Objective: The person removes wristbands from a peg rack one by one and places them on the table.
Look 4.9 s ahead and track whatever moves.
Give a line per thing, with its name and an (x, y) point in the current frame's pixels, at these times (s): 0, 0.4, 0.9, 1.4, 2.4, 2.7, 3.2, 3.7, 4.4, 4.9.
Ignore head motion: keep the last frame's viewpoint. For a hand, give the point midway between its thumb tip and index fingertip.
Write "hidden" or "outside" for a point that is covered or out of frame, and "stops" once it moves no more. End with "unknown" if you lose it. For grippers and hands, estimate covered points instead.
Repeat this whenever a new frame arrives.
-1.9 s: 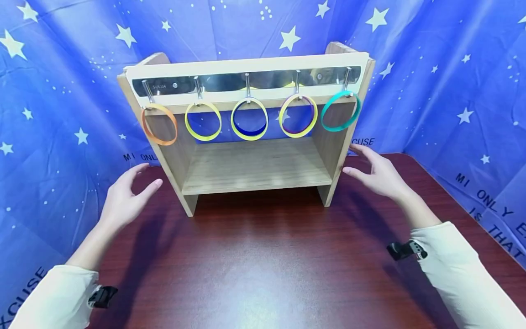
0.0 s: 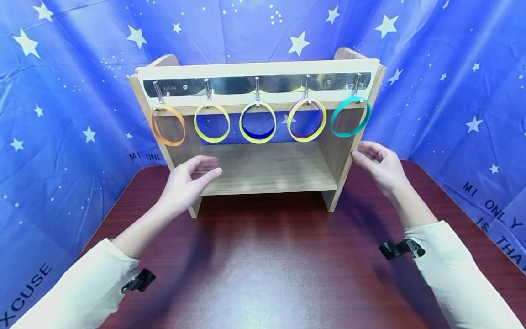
teal wristband: (351, 117) (351, 117) (351, 117) (351, 117) (351, 117) (351, 117) (351, 117) (352, 118) (359, 119) (363, 120)
left hand: (222, 166) (248, 162) (274, 159) (288, 150) (321, 143) (337, 138) (345, 134) (345, 131) (345, 130) (349, 128)

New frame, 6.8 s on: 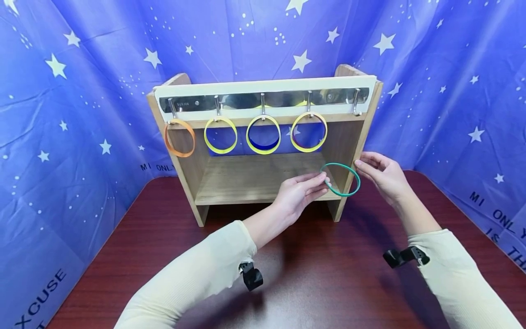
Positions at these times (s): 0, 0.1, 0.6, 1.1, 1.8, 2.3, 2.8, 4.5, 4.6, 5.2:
teal wristband: (340, 179) (340, 183) (340, 197) (341, 208) (340, 222) (339, 230) (338, 233) (338, 240) stops
left hand: (330, 176) (330, 178) (330, 193) (333, 205) (333, 219) (332, 228) (332, 231) (327, 233) (326, 233) (322, 214)

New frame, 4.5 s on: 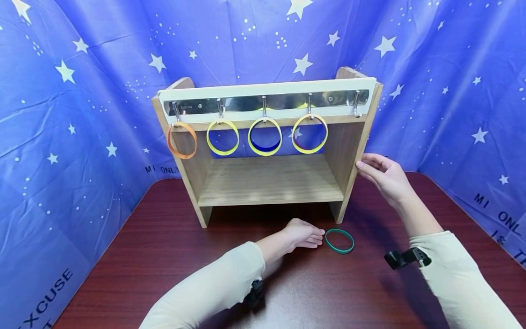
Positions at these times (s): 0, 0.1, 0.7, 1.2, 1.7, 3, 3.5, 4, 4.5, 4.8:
left hand: (329, 235) (328, 234) (324, 215) (318, 193) (315, 177) (311, 150) (307, 147) (304, 149) (309, 143) (310, 139)

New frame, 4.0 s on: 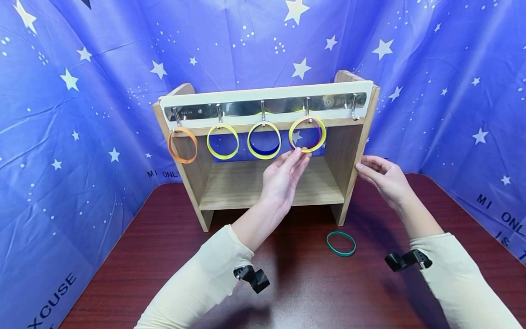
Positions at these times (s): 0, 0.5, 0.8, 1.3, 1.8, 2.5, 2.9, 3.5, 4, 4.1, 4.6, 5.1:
yellow wristband: (307, 134) (309, 133) (314, 131) (323, 143) (325, 164) (323, 185) (323, 201) (321, 216) (318, 226) (318, 227) (315, 238) (316, 243)
left hand: (303, 152) (307, 145) (309, 142) (313, 148) (314, 163) (313, 183) (314, 198) (314, 212) (311, 223) (311, 225) (310, 236) (311, 242)

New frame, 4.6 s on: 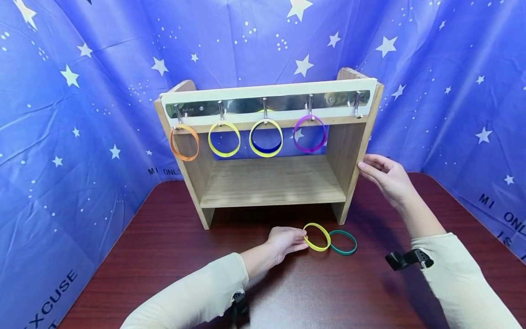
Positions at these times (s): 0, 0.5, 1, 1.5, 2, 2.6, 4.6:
left hand: (311, 235) (312, 241) (309, 242) (307, 238) (299, 223) (296, 209) (302, 175)

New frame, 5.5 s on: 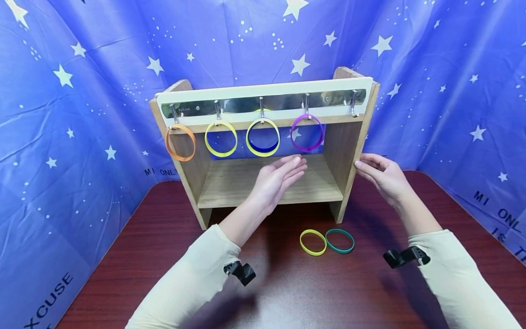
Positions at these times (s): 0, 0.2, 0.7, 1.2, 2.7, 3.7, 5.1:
purple wristband: (307, 133) (307, 133) (307, 133) (307, 133) (311, 133) (319, 148) (309, 177)
left hand: (304, 157) (306, 155) (310, 153) (309, 149) (312, 145) (313, 154) (302, 179)

